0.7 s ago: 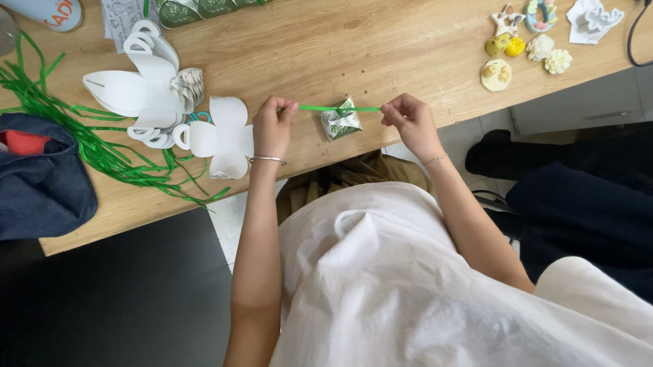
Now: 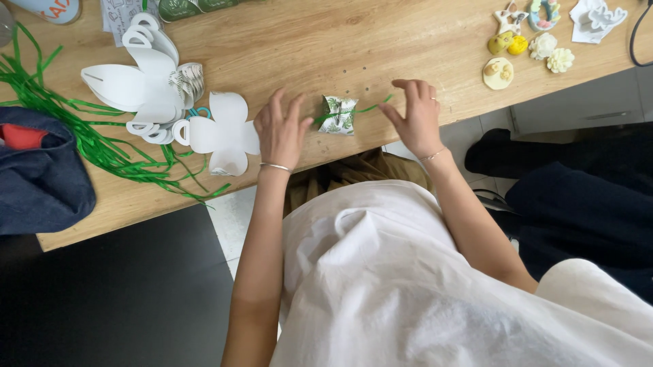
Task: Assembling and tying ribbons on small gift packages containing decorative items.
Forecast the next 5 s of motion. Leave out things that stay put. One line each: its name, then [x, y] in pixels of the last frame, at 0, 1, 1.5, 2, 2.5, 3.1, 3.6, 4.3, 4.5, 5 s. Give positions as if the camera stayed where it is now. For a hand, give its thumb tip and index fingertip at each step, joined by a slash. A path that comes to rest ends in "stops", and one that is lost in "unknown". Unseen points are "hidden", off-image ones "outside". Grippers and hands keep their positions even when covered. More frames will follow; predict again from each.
green ribbon: [343, 113] [343, 105] [339, 101] [339, 104] [338, 105] [343, 104] [342, 100] [341, 99] [340, 100] [338, 107]
left hand: [311, 118]/[301, 96] [339, 107]/[339, 102] [337, 107]/[335, 100] [342, 111]/[335, 89] [337, 107]/[334, 103] [339, 108]/[337, 102] [333, 105]/[333, 98] stops
right hand: [384, 102]/[397, 84] [353, 98]/[350, 101] [349, 95]/[345, 94] [346, 104]/[340, 103] [342, 109]/[339, 97] [344, 96]/[344, 96] [340, 108]/[336, 95] [343, 104]/[338, 95] [341, 106]/[335, 95] [341, 94]/[339, 97]

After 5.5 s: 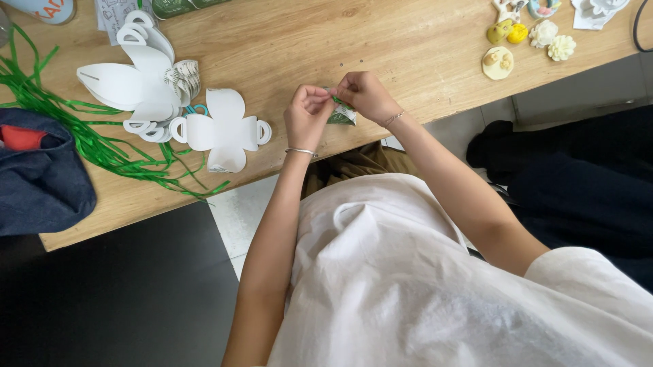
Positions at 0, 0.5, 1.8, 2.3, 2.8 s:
small green and white gift box: [341, 112] [338, 110] [331, 103] [254, 46] [183, 24]
green ribbon: [338, 100] [336, 95] [332, 100] [252, 46] [179, 23]
left hand: [333, 98]/[325, 94] [338, 98]/[318, 84] [320, 111]/[306, 98] [274, 152]/[251, 126] [269, 136]/[261, 126]
right hand: [332, 93]/[341, 101] [336, 85]/[342, 91] [348, 91]/[336, 69] [263, 42]/[258, 37] [189, 19]/[179, 13]

